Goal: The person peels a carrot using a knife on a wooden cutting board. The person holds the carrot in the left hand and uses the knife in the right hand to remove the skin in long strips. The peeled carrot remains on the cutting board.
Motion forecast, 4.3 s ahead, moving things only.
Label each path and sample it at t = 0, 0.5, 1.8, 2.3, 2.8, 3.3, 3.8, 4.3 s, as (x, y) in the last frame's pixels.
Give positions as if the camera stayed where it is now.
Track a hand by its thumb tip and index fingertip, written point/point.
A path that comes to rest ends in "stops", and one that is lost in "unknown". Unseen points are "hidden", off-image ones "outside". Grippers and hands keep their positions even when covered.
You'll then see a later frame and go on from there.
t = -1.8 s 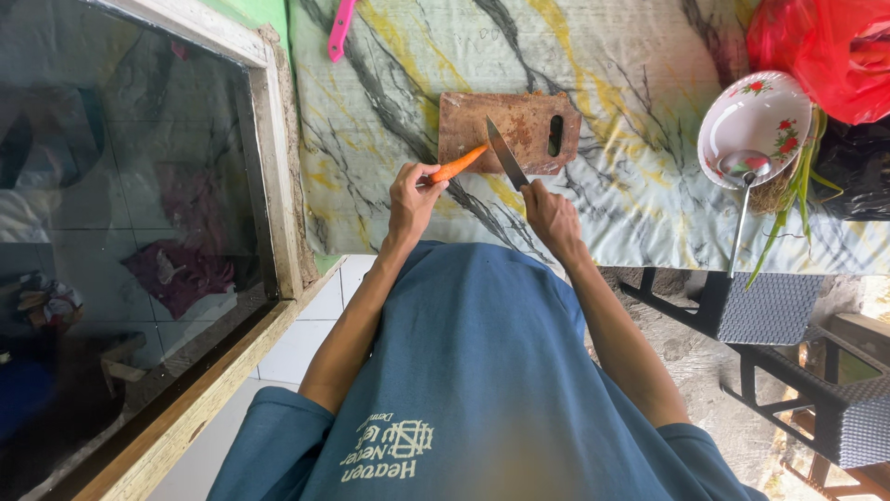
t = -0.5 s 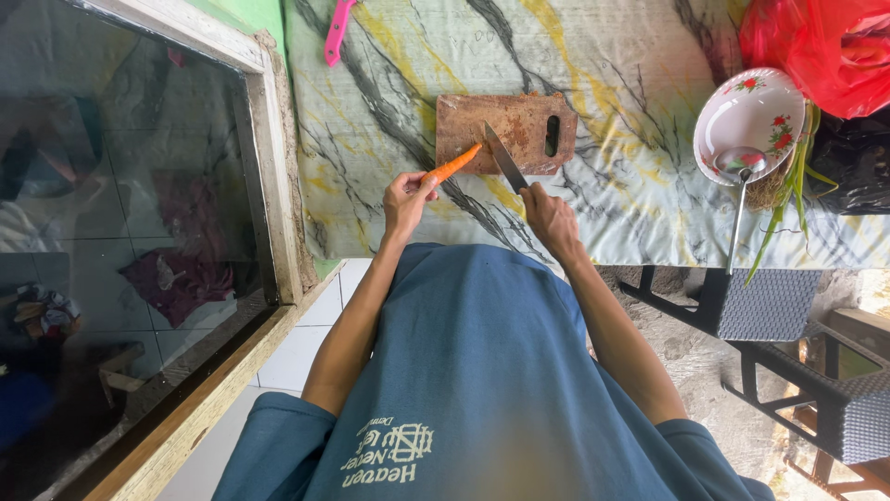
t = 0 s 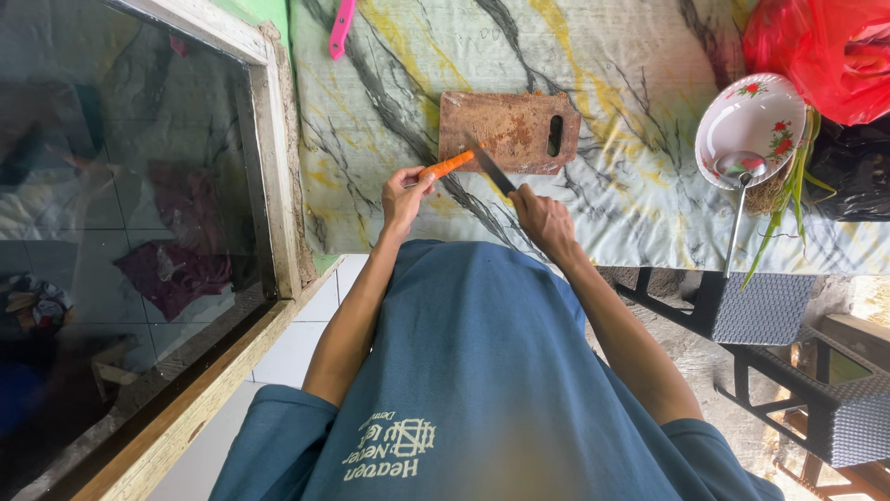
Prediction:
left hand: (430, 174)/(425, 170) (430, 177)/(421, 165) (439, 177)/(436, 169) (437, 173)/(434, 164) (435, 175)/(436, 172) (439, 181)/(434, 167) stops
right hand: (515, 192)/(526, 199) (513, 183)/(522, 191) (508, 196)/(516, 202) (513, 196)/(520, 203) (514, 193)/(521, 199) (505, 194)/(513, 199) (512, 197)/(518, 204) (504, 204)/(511, 208)

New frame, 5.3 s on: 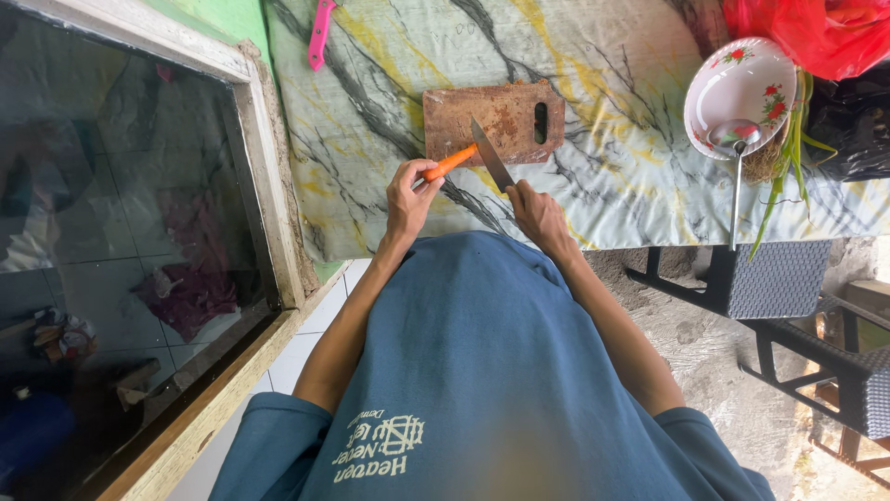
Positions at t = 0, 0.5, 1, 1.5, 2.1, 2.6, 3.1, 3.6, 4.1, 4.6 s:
large kitchen knife with dark handle: (492, 159) (473, 183) (470, 176) (491, 165) (482, 173) (482, 169) (484, 166) (464, 176) (487, 155) (464, 178)
left hand: (443, 179)/(435, 164) (450, 181)/(439, 165) (454, 182)/(442, 166) (450, 185)/(441, 166) (448, 183)/(442, 163) (450, 180)/(441, 163) (440, 172)/(439, 169) (432, 172)/(435, 175) stops
right hand: (504, 193)/(512, 199) (496, 199)/(505, 203) (495, 201)/(501, 207) (502, 200)/(509, 202) (501, 206)/(507, 211) (498, 201)/(503, 208) (498, 195)/(505, 201) (486, 200)/(492, 205) (497, 187)/(501, 194) (494, 196)/(498, 200)

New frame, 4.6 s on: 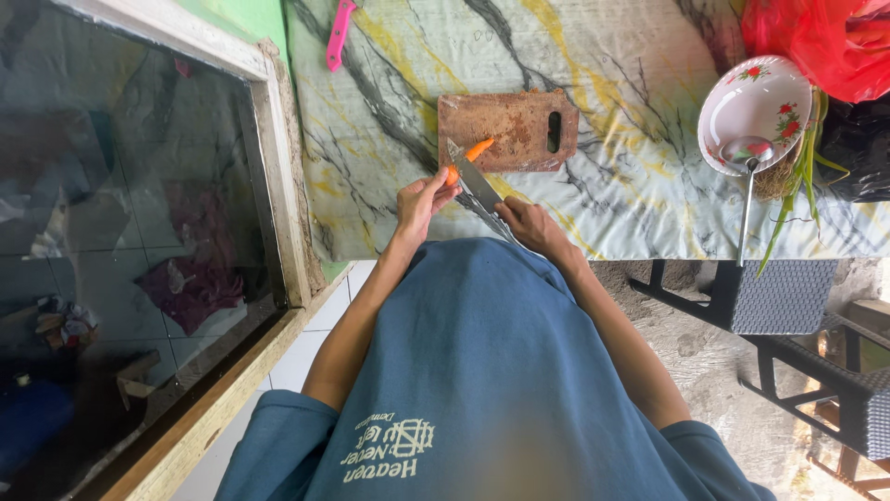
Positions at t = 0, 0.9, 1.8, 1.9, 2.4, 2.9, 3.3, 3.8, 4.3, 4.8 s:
orange carrot: (469, 156) (465, 158) (462, 166) (461, 166) (458, 170) (459, 169) (462, 162) stops
large kitchen knife with dark handle: (477, 182) (490, 174) (482, 184) (481, 186) (498, 169) (486, 181) (506, 177) (507, 163) (517, 161) (501, 165)
right hand: (506, 202)/(510, 206) (509, 203)/(516, 209) (507, 200)/(515, 207) (508, 199)/(514, 205) (513, 199)/(519, 205) (514, 196)/(523, 202) (521, 198)/(531, 206) (520, 193)/(525, 202) (527, 194)/(535, 205) (521, 197)/(527, 207)

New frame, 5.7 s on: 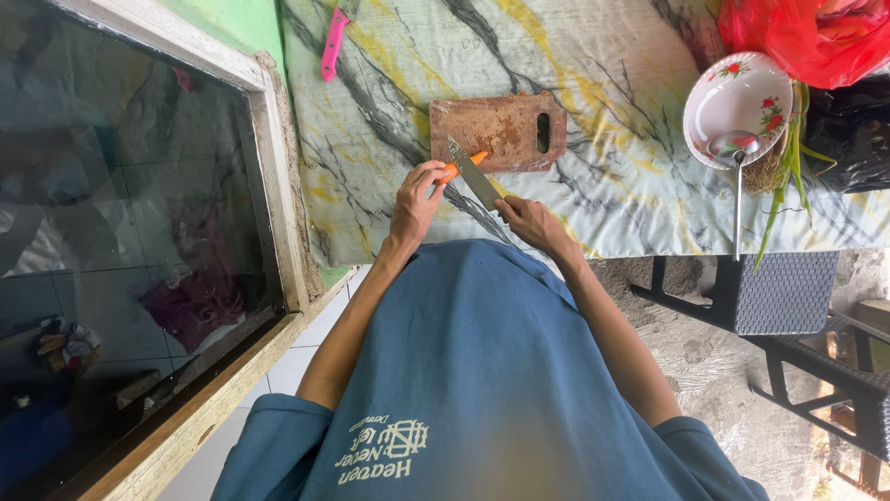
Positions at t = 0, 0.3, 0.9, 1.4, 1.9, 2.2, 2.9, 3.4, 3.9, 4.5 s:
orange carrot: (462, 166) (459, 166) (464, 182) (479, 127) (482, 152) (480, 152) (569, 252) (751, 386) (829, 394) (497, 151)
large kitchen knife with dark handle: (477, 180) (509, 162) (481, 141) (562, 121) (518, 152) (537, 136) (551, 142) (563, 107) (567, 158) (628, 62)
left hand: (445, 186)/(446, 174) (448, 186)/(446, 170) (449, 150)/(452, 146) (455, 137)/(451, 128) (466, 167)/(462, 163) (466, 172)/(459, 163) (514, 277)/(516, 251) (524, 326)/(538, 306) (526, 291)/(547, 273) (474, 166)/(468, 145)
right hand: (506, 202)/(505, 211) (523, 189)/(526, 205) (482, 186)/(488, 195) (549, 167)/(543, 179) (530, 195)/(534, 189) (550, 180)/(552, 167) (572, 182)/(575, 168) (561, 137)/(554, 149) (577, 192)/(569, 206) (661, 106)/(668, 98)

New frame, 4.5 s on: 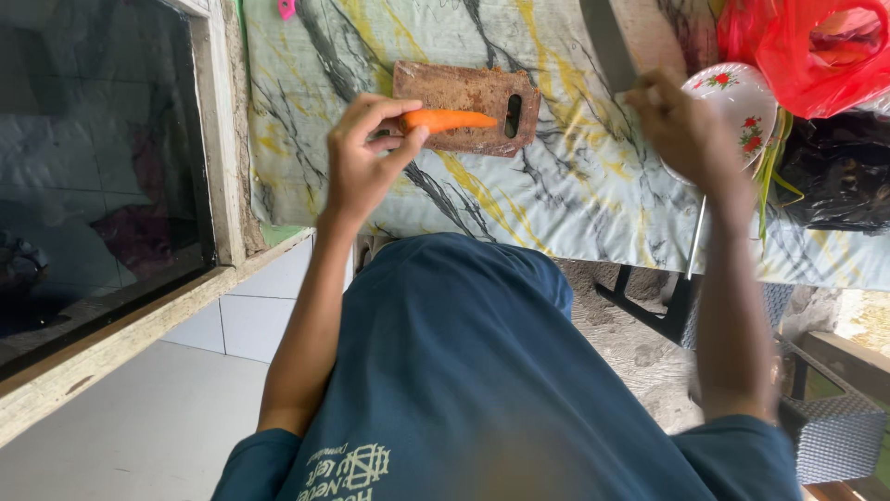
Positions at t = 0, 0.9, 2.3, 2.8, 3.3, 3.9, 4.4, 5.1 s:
orange carrot: (448, 120) (416, 83) (447, 129) (459, 130) (453, 144) (450, 137) stops
large kitchen knife with dark handle: (609, 45) (525, 82) (481, 124) (466, 140) (488, 140) (476, 137) (503, 134) (487, 147)
left hand: (421, 132)/(417, 106) (391, 103)/(392, 102) (437, 150)/(428, 133) (445, 155)/(437, 134) (443, 159)/(435, 145) (434, 155)/(428, 144) (436, 160)/(427, 145) (427, 153)/(427, 150)
right hand: (635, 100)/(644, 93) (524, 126)/(526, 130) (496, 160)/(500, 165) (495, 171)/(497, 172) (503, 166)/(509, 171) (501, 165)/(505, 173) (513, 167)/(519, 173) (510, 174)/(517, 182)

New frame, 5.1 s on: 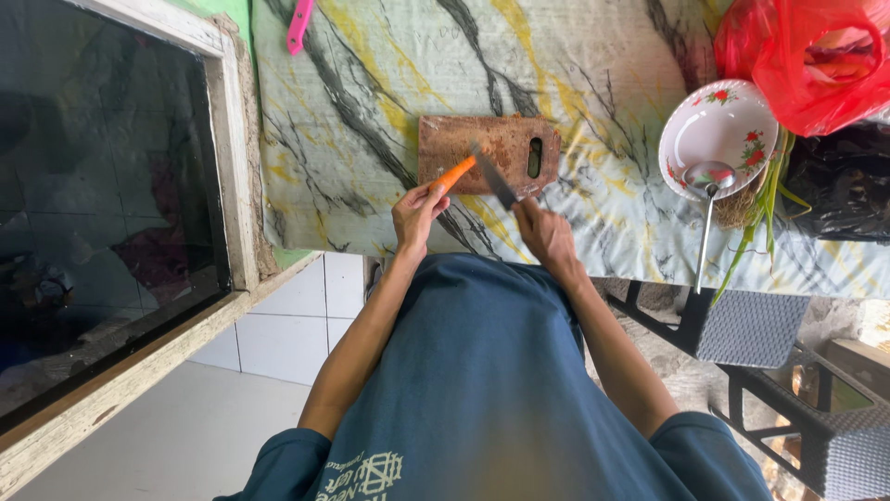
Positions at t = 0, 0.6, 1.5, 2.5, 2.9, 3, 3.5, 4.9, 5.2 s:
large kitchen knife with dark handle: (495, 180) (489, 179) (505, 162) (483, 170) (497, 158) (473, 176) (503, 166) (481, 178) (493, 174)
right hand: (520, 205)/(526, 211) (516, 204)/(522, 210) (516, 188)/(523, 192) (506, 196)/(508, 199) (509, 194)/(512, 200) (503, 201)/(506, 203) (514, 199)/(515, 203) (509, 199)/(510, 202) (514, 199)/(517, 205)

